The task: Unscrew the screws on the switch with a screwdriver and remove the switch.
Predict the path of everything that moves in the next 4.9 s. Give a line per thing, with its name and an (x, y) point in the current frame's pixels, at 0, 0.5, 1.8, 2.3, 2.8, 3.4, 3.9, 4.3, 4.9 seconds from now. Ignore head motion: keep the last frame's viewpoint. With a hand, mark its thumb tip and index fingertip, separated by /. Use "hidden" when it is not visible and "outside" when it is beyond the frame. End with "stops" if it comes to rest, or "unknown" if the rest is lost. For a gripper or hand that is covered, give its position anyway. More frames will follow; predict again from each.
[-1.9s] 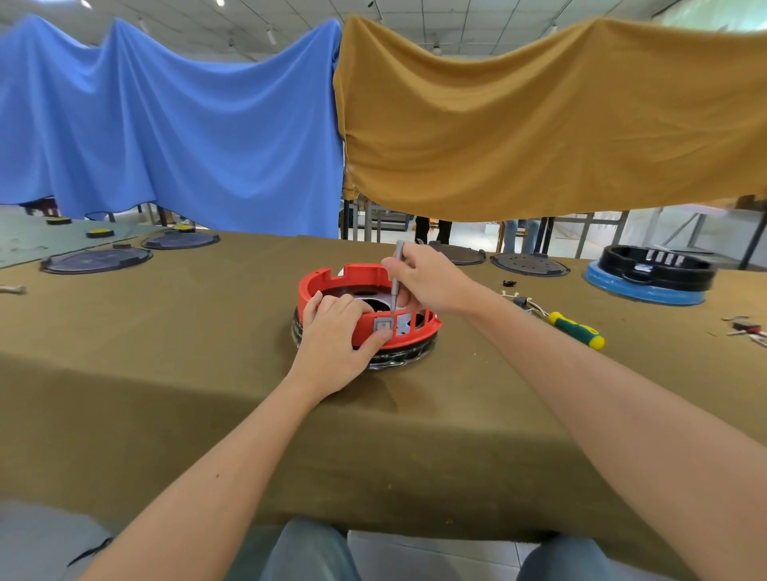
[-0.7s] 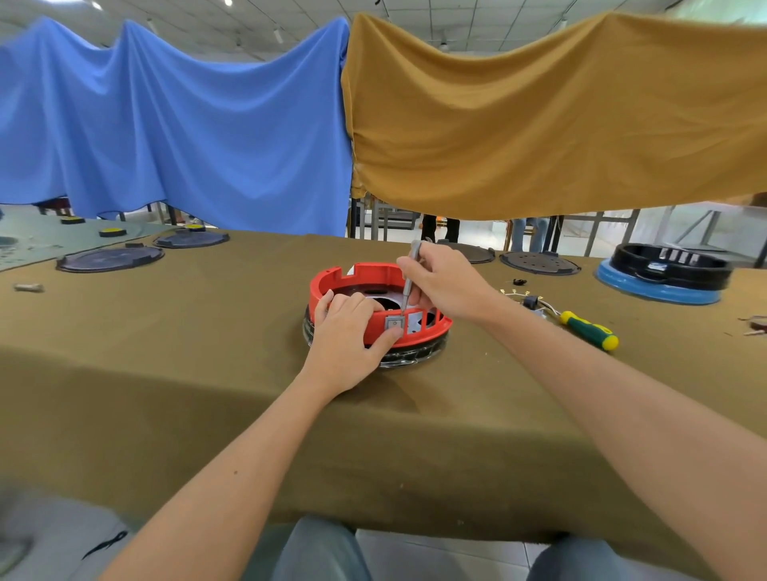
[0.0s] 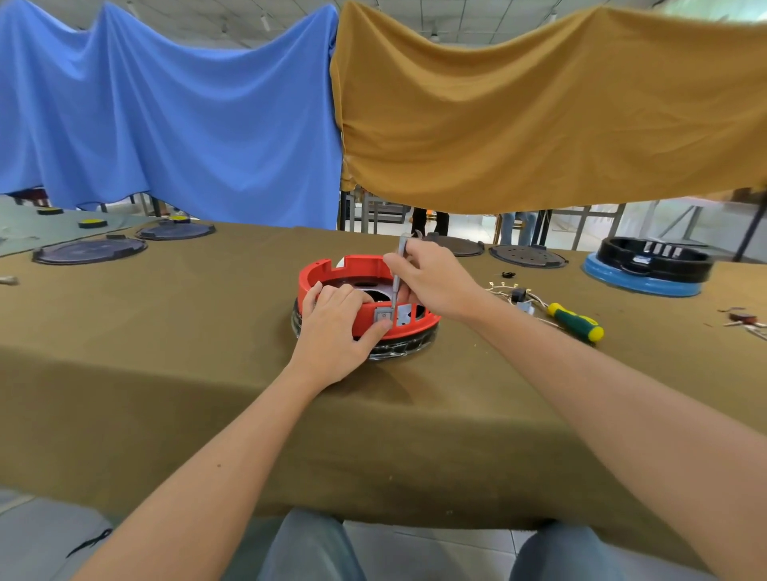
round red base with metal plate: (367, 305) (367, 305) (406, 310) stops
slim gray metal tool: (398, 273) (397, 274) (433, 281) (434, 273) (432, 281) (432, 284) (411, 274) (407, 278) (401, 279)
left hand: (387, 317)/(371, 309) (387, 318)/(369, 307) (414, 323)/(405, 314) (412, 323)/(404, 309) (415, 327)/(403, 311) (416, 326)/(404, 310) (423, 329)/(400, 314) stops
right hand: (388, 253)/(395, 274) (388, 253)/(396, 275) (426, 261)/(428, 284) (426, 251)/(430, 276) (425, 258)/(427, 280) (425, 258)/(425, 283) (403, 256)/(410, 276) (398, 260)/(406, 280) (393, 259)/(406, 284)

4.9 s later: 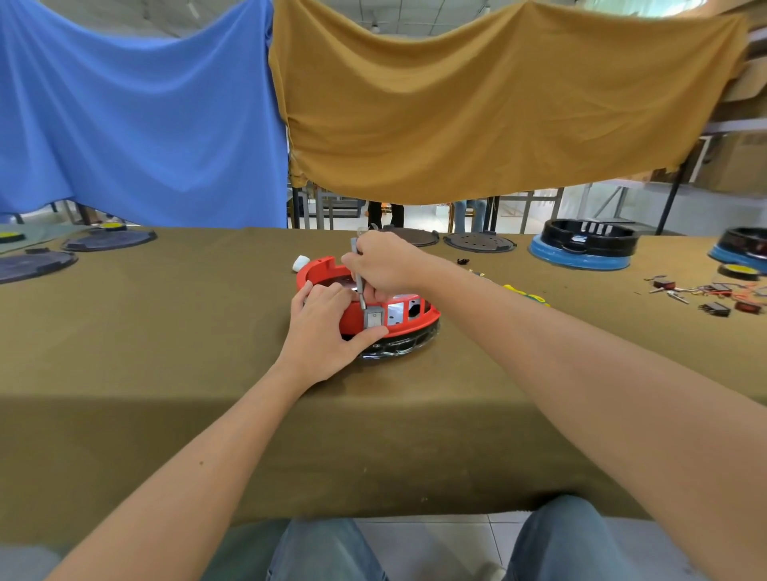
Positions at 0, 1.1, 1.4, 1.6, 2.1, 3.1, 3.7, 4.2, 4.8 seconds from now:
slim gray metal tool: (358, 273) (358, 275) (353, 276) (369, 264) (394, 273) (389, 268) (358, 273) (360, 271) (355, 284)
right hand: (349, 253)/(364, 278) (345, 257)/(362, 276) (351, 267)/(362, 288) (362, 245)/(370, 270) (385, 253)/(389, 276) (382, 242)/(388, 270) (344, 255)/(362, 277) (346, 253)/(363, 275) (343, 262)/(361, 290)

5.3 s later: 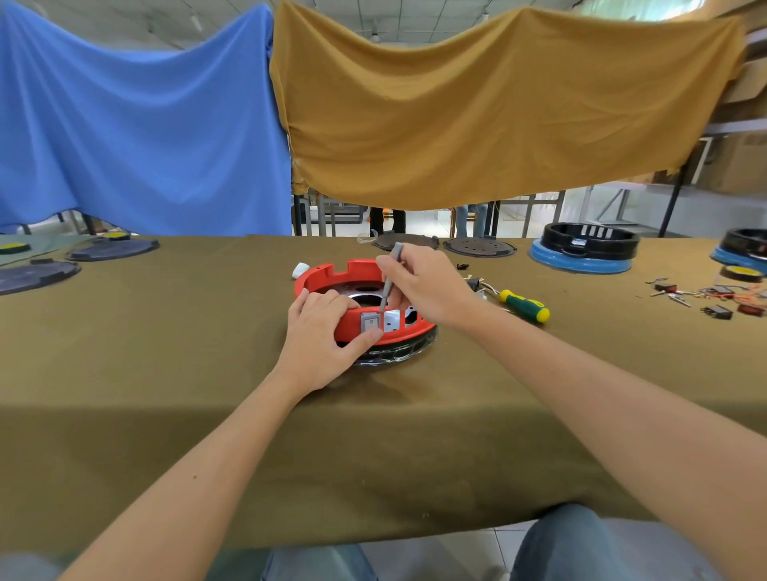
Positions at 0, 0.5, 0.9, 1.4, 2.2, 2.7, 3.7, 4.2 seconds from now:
round red base with metal plate: (366, 310) (365, 310) (365, 311) (356, 305) (328, 306) (331, 308) (358, 310) (352, 313)
slim gray metal tool: (391, 277) (387, 277) (383, 281) (424, 276) (430, 292) (527, 289) (469, 320) (474, 319)
small gray square switch: (370, 322) (370, 322) (370, 322) (370, 322) (407, 308) (503, 300) (510, 310) (510, 310)
left hand: (378, 326)/(359, 312) (376, 325)/(358, 309) (374, 325)/(358, 310) (385, 321)/(358, 314) (347, 322)/(348, 314) (358, 327)/(350, 312) (323, 293)/(305, 281) (292, 296)/(287, 296)
right hand: (381, 256)/(388, 281) (380, 255)/(382, 284) (374, 258)/(379, 288) (415, 266)/(413, 283) (401, 313)/(420, 311) (500, 295)/(506, 294) (478, 325)/(461, 322) (470, 314)/(463, 307)

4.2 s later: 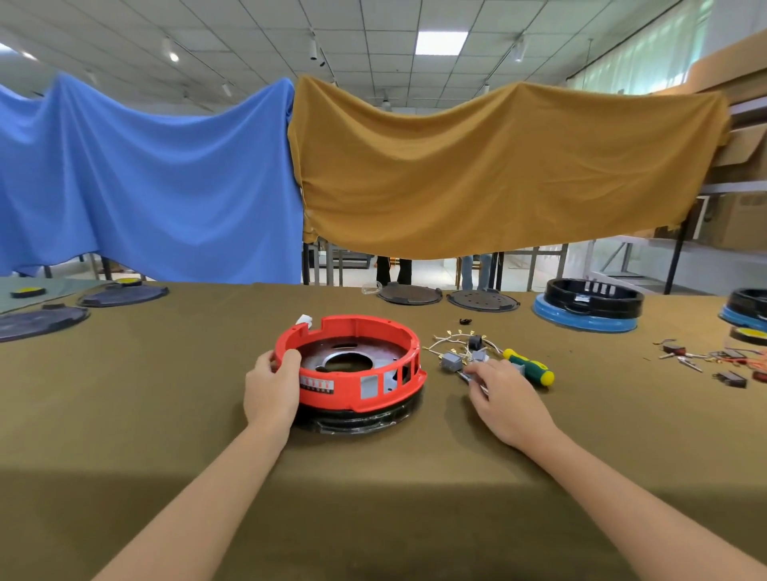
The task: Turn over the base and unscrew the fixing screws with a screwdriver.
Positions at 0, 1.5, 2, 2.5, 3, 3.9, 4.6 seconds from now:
round red base with metal plate: (350, 371) (371, 341) (372, 318) (370, 318) (375, 319) (378, 353) (363, 374)
left hand: (290, 354)/(285, 352) (285, 322)/(297, 316) (306, 361)/(293, 307) (313, 357)/(292, 311) (315, 358)/(309, 317) (308, 343)/(317, 351) (299, 356)/(301, 361)
right hand: (471, 375)/(463, 368) (458, 324)/(439, 313) (433, 347)/(450, 312) (429, 355)/(448, 311) (410, 376)/(454, 307) (441, 335)/(450, 329) (516, 356)/(520, 356)

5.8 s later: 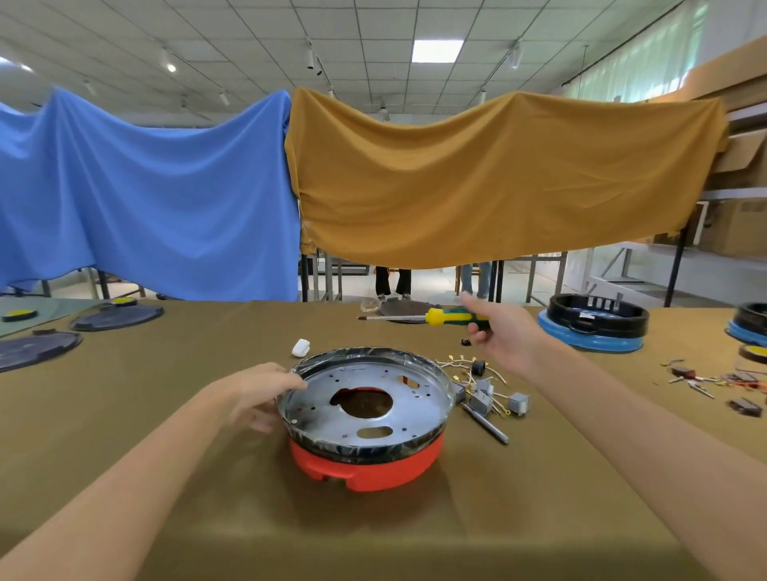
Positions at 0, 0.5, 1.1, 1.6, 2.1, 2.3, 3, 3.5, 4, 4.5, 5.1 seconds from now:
round red base with metal plate: (366, 413) (372, 426) stops
green and yellow screwdriver: (445, 316) (395, 298) (365, 297) (363, 296) (343, 290) (346, 291) (343, 292) (338, 292) (350, 292) stops
left hand: (304, 386)/(296, 385) (339, 362)/(337, 366) (336, 365)/(326, 371) (336, 363)/(326, 369) (339, 363)/(330, 348) (350, 376)/(323, 354) (353, 376)/(320, 348) stops
right hand: (462, 300)/(464, 308) (397, 273)/(409, 267) (368, 270)/(377, 265) (364, 271)/(373, 263) (324, 263)/(352, 263) (327, 262)/(358, 258) (327, 280)/(345, 275) (349, 276)/(334, 276) (338, 270)/(359, 270) (326, 268)/(358, 267) (329, 270)/(354, 265)

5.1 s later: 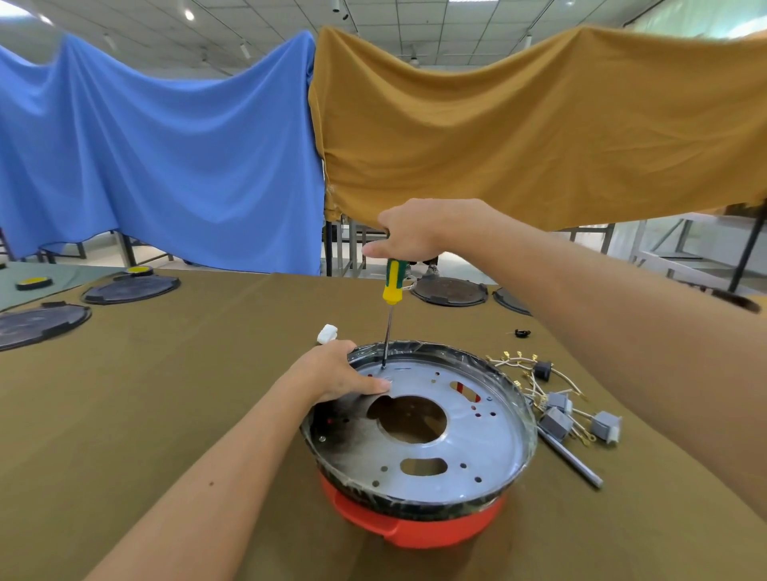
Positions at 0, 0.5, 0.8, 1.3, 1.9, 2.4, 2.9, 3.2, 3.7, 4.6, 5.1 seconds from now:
right hand: (366, 248)/(397, 241) (370, 259)/(398, 247) (392, 257)/(388, 251) (375, 247)/(399, 246) (371, 249)/(396, 250) (371, 241)/(419, 247) (377, 245)/(429, 253) (420, 264)/(388, 248) (400, 257)/(391, 250) (356, 248)/(408, 252) (390, 274)/(400, 259)

